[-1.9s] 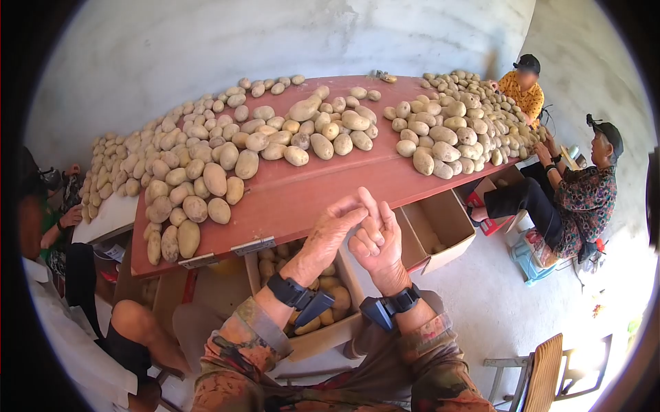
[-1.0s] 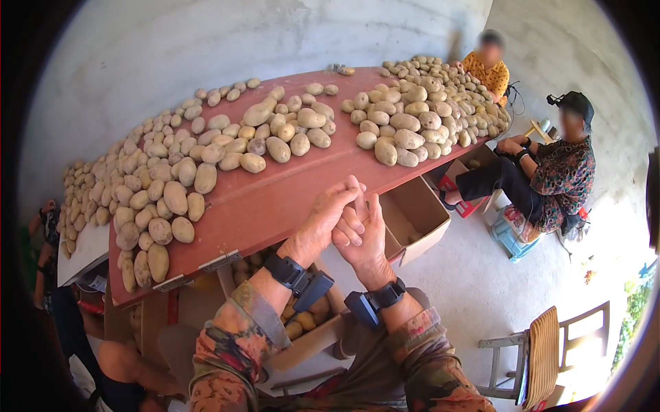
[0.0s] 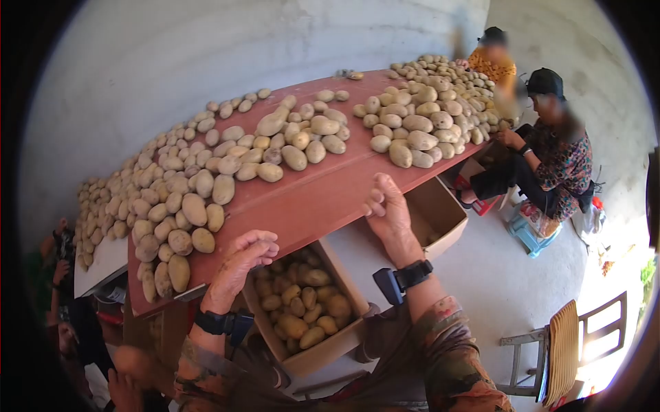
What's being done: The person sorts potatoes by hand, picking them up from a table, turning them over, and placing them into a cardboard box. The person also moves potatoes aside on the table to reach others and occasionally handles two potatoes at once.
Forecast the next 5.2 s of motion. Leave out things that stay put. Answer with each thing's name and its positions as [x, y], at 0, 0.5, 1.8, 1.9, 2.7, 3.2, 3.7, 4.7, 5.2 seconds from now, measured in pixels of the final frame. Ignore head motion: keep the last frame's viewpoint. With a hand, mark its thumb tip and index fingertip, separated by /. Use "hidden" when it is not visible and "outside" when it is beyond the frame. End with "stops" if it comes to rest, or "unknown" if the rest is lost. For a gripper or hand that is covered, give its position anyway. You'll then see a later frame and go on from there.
large pinkish oval potato: [194, 209] [194, 209] [194, 209] [194, 209] [194, 209] [194, 209] [194, 209] [206, 246] [204, 246]
left hand: [266, 242]/[275, 238] [238, 247]/[248, 246] [249, 263]/[258, 261] [251, 262]/[259, 261] [274, 255]/[281, 255] [285, 260]/[290, 254] [209, 223]/[206, 212] [219, 232]/[214, 212] [223, 233]/[212, 211]
right hand: [384, 176]/[374, 177] [329, 185]/[325, 189] [319, 203]/[318, 198] [341, 180]/[339, 175] [355, 164]/[354, 157] [332, 162]/[333, 152] [286, 202]/[284, 193] [272, 229]/[273, 223] [272, 230]/[270, 223]

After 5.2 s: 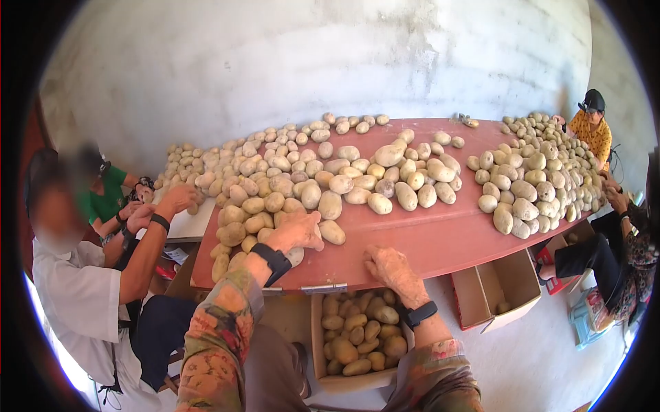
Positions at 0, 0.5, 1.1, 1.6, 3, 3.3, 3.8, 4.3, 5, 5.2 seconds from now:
large pinkish oval potato: [294, 253] [350, 267] [349, 257] [354, 252] [363, 252] [363, 255] [348, 257] [354, 261] [346, 260] [352, 257]
small rounded tan potato: [291, 251] [291, 251] [291, 251] [291, 251] [297, 254] [303, 255] [312, 262] [314, 263] [320, 268] [321, 267]
left hand: [319, 249]/[314, 224] [352, 262]/[344, 255] [339, 261]/[338, 248] [329, 264]/[335, 259] [298, 261]/[292, 240] [309, 265]/[305, 243] [310, 268]/[308, 245] [316, 271]/[314, 249] [323, 275]/[322, 252] [321, 274]/[321, 250]
right hand: [369, 262]/[369, 255] [346, 289]/[342, 249] [344, 278]/[347, 241] [353, 265]/[356, 241] [357, 265]/[359, 237] [358, 268]/[363, 239] [346, 267]/[350, 243] [355, 260]/[357, 244] [343, 275]/[348, 243] [349, 266]/[351, 242]

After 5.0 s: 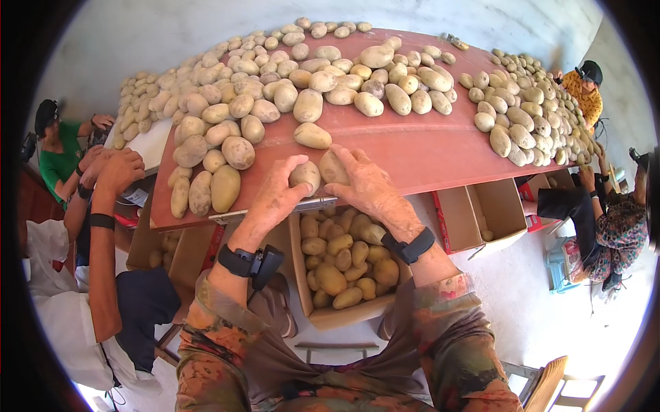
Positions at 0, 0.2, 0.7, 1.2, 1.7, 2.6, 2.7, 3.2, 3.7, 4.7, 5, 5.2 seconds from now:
large pinkish oval potato: [334, 168] [341, 163] [330, 171] [345, 166] [358, 174] hidden hidden hidden hidden hidden hidden hidden
small rounded tan potato: [304, 178] [305, 178] [302, 180] [294, 181] [294, 182] [297, 180] [297, 181] [296, 183] [325, 176] [331, 221] [336, 207] [340, 205]
left hand: [308, 187]/[304, 159] [305, 187]/[304, 156] [307, 198]/[301, 163] [299, 200]/[289, 161] [302, 202]/[291, 159] [304, 201]/[297, 160] [305, 203]/[297, 162] [303, 201]/[297, 165] [329, 193]/[329, 152] [297, 174]/[302, 160] stops
right hand: [334, 186]/[338, 146] [340, 174]/[342, 144] [337, 190]/[328, 156] [337, 182]/[347, 147] [353, 178]/[357, 148] [361, 237]/[350, 213] [361, 233]/[350, 211] [370, 219]/[362, 200] [346, 188]/[343, 151] [325, 237]/[314, 214] [333, 220]/[323, 201] [338, 218]/[330, 202]

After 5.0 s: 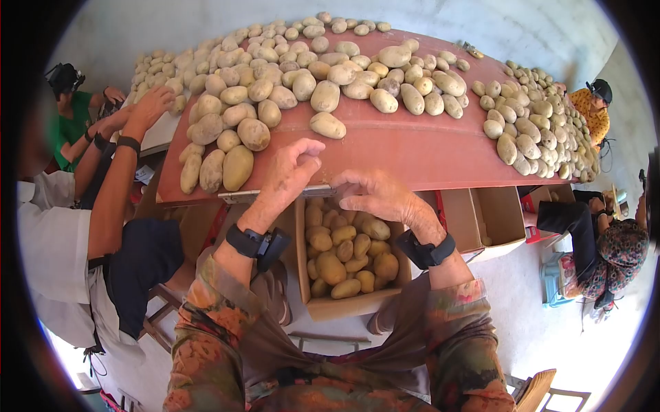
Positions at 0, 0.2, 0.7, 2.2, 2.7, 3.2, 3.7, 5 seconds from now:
oblong yellowish potato: [328, 126] [328, 126] [328, 126] [329, 147] [325, 163] [350, 197] [335, 207] hidden
round dark-speckled potato: [254, 134] [254, 134] [254, 134] [254, 134] [254, 134] [254, 134] [254, 134] [280, 137]
left hand: [315, 161]/[319, 149] [315, 162]/[319, 150] [315, 165]/[315, 148] [309, 147]/[304, 132] [261, 143]/[262, 132] [238, 134]/[234, 121] [248, 130]/[240, 117] [273, 156]/[270, 133]
right hand: [343, 206]/[335, 187] [348, 205]/[341, 189] [368, 169]/[366, 154] [335, 164]/[326, 150] [328, 150]/[326, 148] [345, 185]/[349, 183] [341, 195]/[338, 187] [278, 150]/[289, 126]

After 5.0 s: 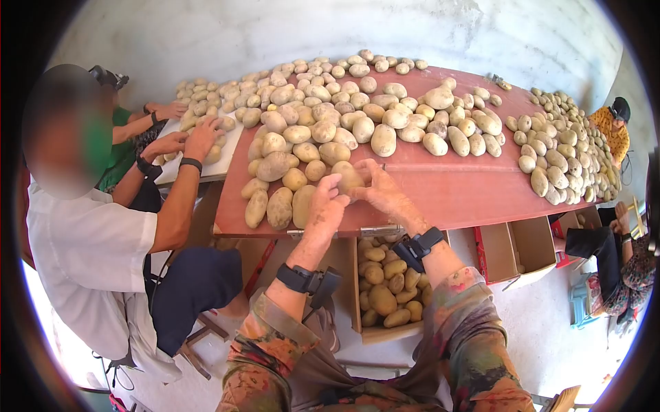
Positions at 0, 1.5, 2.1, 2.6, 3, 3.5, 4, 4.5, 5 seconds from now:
round dark-speckled potato: [348, 179] [394, 259] hidden hidden hidden hidden hidden hidden hidden
large pale oval potato: [384, 140] [384, 140] [384, 140] [384, 140] [381, 139] [386, 141] [410, 171] [407, 166] [411, 202]
left hand: [346, 198]/[339, 176] [372, 177]/[377, 171] [365, 178]/[370, 171] [363, 179]/[368, 173] [362, 178]/[368, 172] [354, 173]/[360, 168] [346, 173]/[352, 166] [350, 172]/[356, 165] [342, 170]/[349, 164]
right hand: [349, 193]/[356, 170] [399, 267]/[396, 244] [386, 268]/[375, 253] [398, 185]/[397, 168] [369, 157]/[378, 134] [385, 158]/[384, 140] [410, 175]/[416, 153] [401, 187]/[418, 152] [408, 222]/[420, 187]

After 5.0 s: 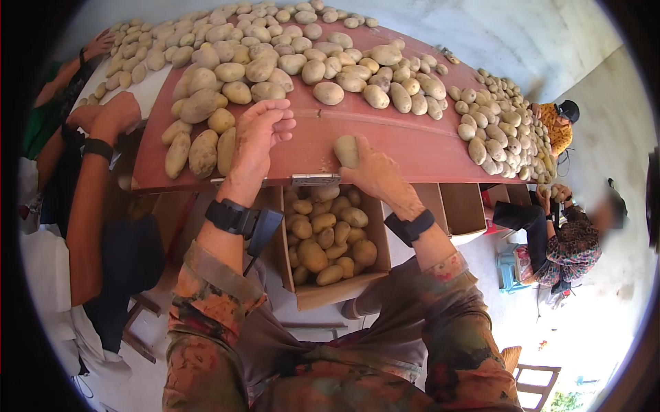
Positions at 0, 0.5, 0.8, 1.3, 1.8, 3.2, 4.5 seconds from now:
large pale oval potato: [348, 151] [315, 222] hidden hidden hidden hidden hidden
smooth pale oval potato: [328, 93] [328, 93] [328, 93] [328, 93] [326, 91] [318, 216] hidden
left hand: [279, 109]/[286, 104] [282, 110]/[290, 105] [284, 111]/[291, 107] [282, 112]/[289, 105] [289, 112]/[295, 107] [278, 109]/[286, 104] [300, 122]/[308, 117]
right hand: [346, 172]/[360, 137] [321, 240]/[321, 203] [318, 217]/[318, 197] [314, 190]/[309, 178] [325, 104]/[331, 79] [310, 227]/[309, 203] [325, 157]/[324, 155]

